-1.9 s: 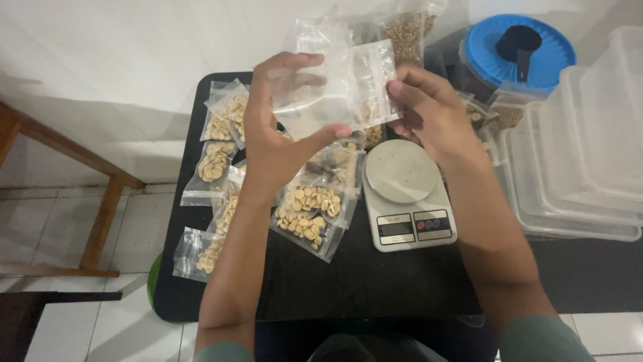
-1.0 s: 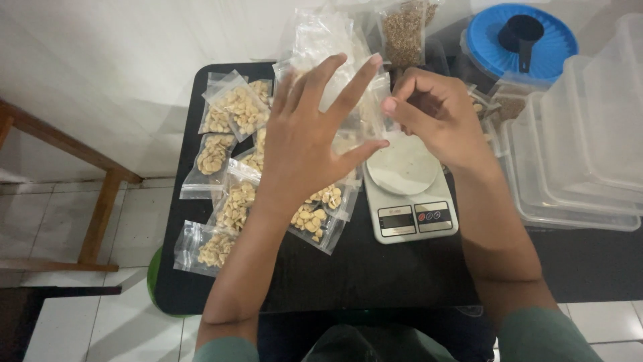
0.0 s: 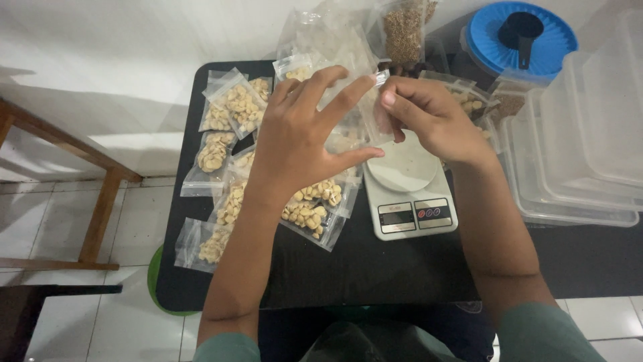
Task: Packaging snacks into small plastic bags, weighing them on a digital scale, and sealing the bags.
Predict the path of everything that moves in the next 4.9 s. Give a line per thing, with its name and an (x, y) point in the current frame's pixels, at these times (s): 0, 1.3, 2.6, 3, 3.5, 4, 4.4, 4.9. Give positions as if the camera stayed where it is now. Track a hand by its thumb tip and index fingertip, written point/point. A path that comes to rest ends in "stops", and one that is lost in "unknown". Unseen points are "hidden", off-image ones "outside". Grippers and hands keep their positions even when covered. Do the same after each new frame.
small clear zip bag: (357, 116) (353, 126) (347, 124) (345, 117) (350, 125) (349, 124) (353, 125) (365, 110)
left hand: (386, 152)/(370, 79) (375, 158)/(368, 87) (366, 121)/(352, 112) (347, 106)/(347, 99) (346, 105)/(340, 113) (348, 116)/(339, 129) (352, 112)/(343, 128) (385, 137)/(373, 104)
right hand: (382, 96)/(385, 127) (373, 123)/(367, 119) (370, 113)/(359, 105) (356, 114)/(349, 105) (356, 114)/(348, 105) (349, 120)/(358, 109) (354, 123)/(355, 105) (396, 109)/(383, 80)

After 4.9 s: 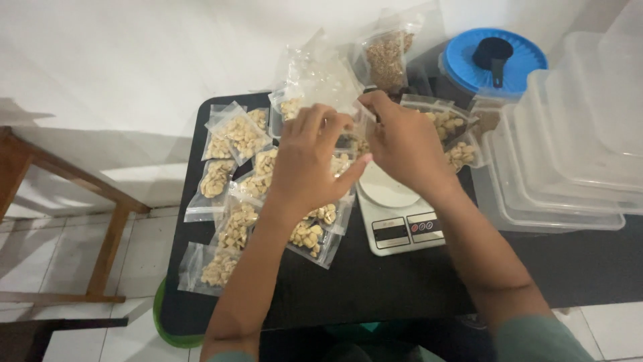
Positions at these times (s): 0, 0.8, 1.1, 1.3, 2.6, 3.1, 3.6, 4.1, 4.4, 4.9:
small clear zip bag: (347, 133) (349, 129) (356, 127) (353, 106) (351, 103) (353, 104) (352, 103) (377, 112) stops
handful of dark brown dates: (386, 102) (386, 102) (386, 102) (386, 102) hidden hidden (395, 59) (421, 82) (412, 89) (397, 100)
left hand: (366, 156)/(352, 127) (370, 150)/(349, 107) (375, 148)/(354, 103) (378, 124)/(355, 80) (371, 124)/(346, 76) (370, 126)/(346, 77) (373, 125)/(348, 76) (405, 141)/(379, 83) stops
right hand: (376, 131)/(362, 106) (422, 60)/(421, 67) (403, 75)/(400, 74) (391, 84)/(386, 84) (383, 120)/(381, 114) (380, 116)/(375, 106) (382, 60)/(392, 62) (397, 75)/(410, 84) (423, 65)/(421, 83) (400, 91)/(410, 97)

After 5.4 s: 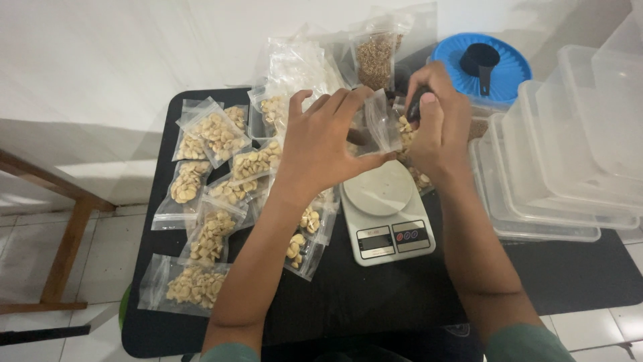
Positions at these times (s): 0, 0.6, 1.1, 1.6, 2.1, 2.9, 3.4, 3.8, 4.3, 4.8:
small clear zip bag: (368, 126) (363, 121) (361, 117) (366, 128) (370, 142) (368, 151) (369, 141) (394, 125) (392, 182) (397, 185)
handful of dark brown dates: (357, 137) (351, 133) (352, 125) (356, 145) (360, 166) (358, 166) (361, 162) (378, 134) (380, 185) (383, 185)
left hand: (398, 156)/(371, 92) (390, 149)/(365, 86) (388, 141)/(361, 79) (400, 164)/(384, 91) (369, 111)/(371, 104) (371, 122)/(375, 125) (374, 126)/(372, 118) (361, 133)/(357, 129) (371, 165)/(347, 169) (380, 171)/(378, 152)
right hand: (428, 85)/(407, 106) (406, 85)/(422, 111) (400, 110)/(406, 142) (373, 145)/(394, 166) (384, 117)/(397, 93) (379, 122)/(378, 132) (405, 117)/(404, 136) (436, 119)/(429, 137) (417, 164)/(432, 168) (436, 170)/(434, 157)

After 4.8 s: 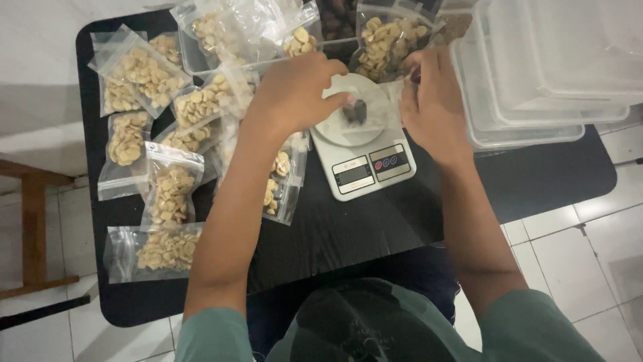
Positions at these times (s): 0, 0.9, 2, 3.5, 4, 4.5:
small clear zip bag: (370, 109) (377, 108) (362, 102) (253, 136) stops
handful of dark brown dates: (355, 112) hidden hidden (261, 134) (261, 134) hidden
small clear zip bag: hidden hidden hidden (249, 0) (237, 11) (278, 27)
left hand: (349, 95)/(344, 71) (380, 135)/(385, 73) (356, 100)/(368, 69) (238, 57)/(240, 41) (187, 50)/(206, 24) (326, 74)/outside
right hand: (413, 84)/(410, 68) (422, 68)/(412, 63) (373, 97)/(392, 72) outside outside outside/(337, 10)

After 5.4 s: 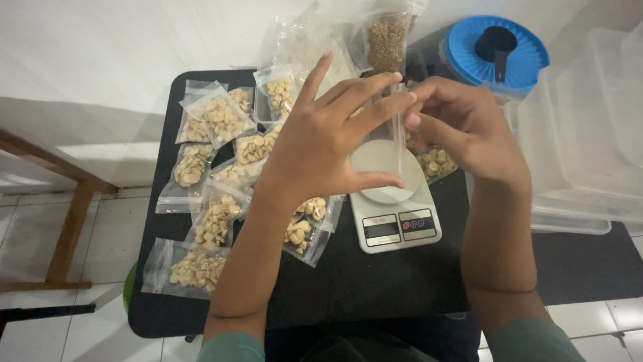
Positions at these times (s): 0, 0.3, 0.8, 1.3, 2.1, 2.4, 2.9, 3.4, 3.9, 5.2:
small clear zip bag: (374, 131) (379, 138) (380, 96) (382, 108) (377, 107) (374, 96) (373, 85) (370, 102) (369, 143) (385, 150)
left hand: (409, 186)/(416, 93) (408, 179)/(404, 111) (413, 143)/(370, 111) (419, 151)/(381, 145) (394, 155)/(395, 161) (387, 150)/(376, 155) (396, 133)/(376, 144) (399, 146)/(378, 152) (388, 167)/(375, 171) (404, 173)/(401, 139)
right hand: (407, 117)/(400, 117) (404, 122)/(399, 116) (412, 91)/(408, 116) (410, 126)/(404, 129) (400, 139)/(400, 154) (391, 138)/(396, 154) (392, 135)/(397, 152) (398, 146)/(397, 159) (387, 165)/(398, 175) (420, 148)/(427, 168)

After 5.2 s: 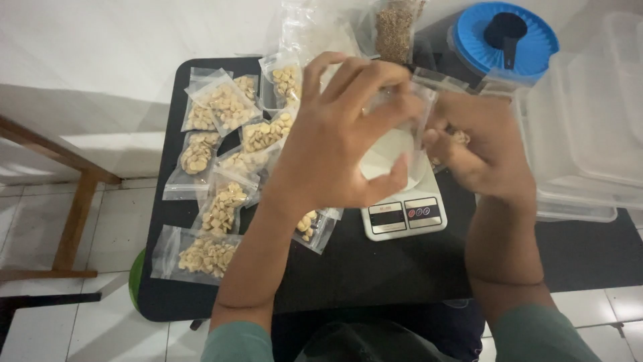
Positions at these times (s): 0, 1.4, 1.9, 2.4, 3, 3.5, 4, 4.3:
small clear zip bag: (394, 131) (395, 125) (388, 137) (394, 134) (398, 168) (396, 223) (397, 228) (395, 228)
left hand: (412, 153)/(410, 119) (417, 147)/(429, 90) (409, 148)/(421, 111) (429, 153)/(427, 90) (436, 226)/(436, 123) (417, 199)/(400, 152) (401, 188)/(386, 166) (385, 175)/(382, 163)
right hand: (428, 129)/(434, 150) (410, 112)/(425, 101) (405, 106)/(413, 109) (426, 107)/(424, 111) (429, 148)/(437, 142) (394, 169)/(420, 176) (382, 173)/(405, 182) (376, 160)/(399, 172)

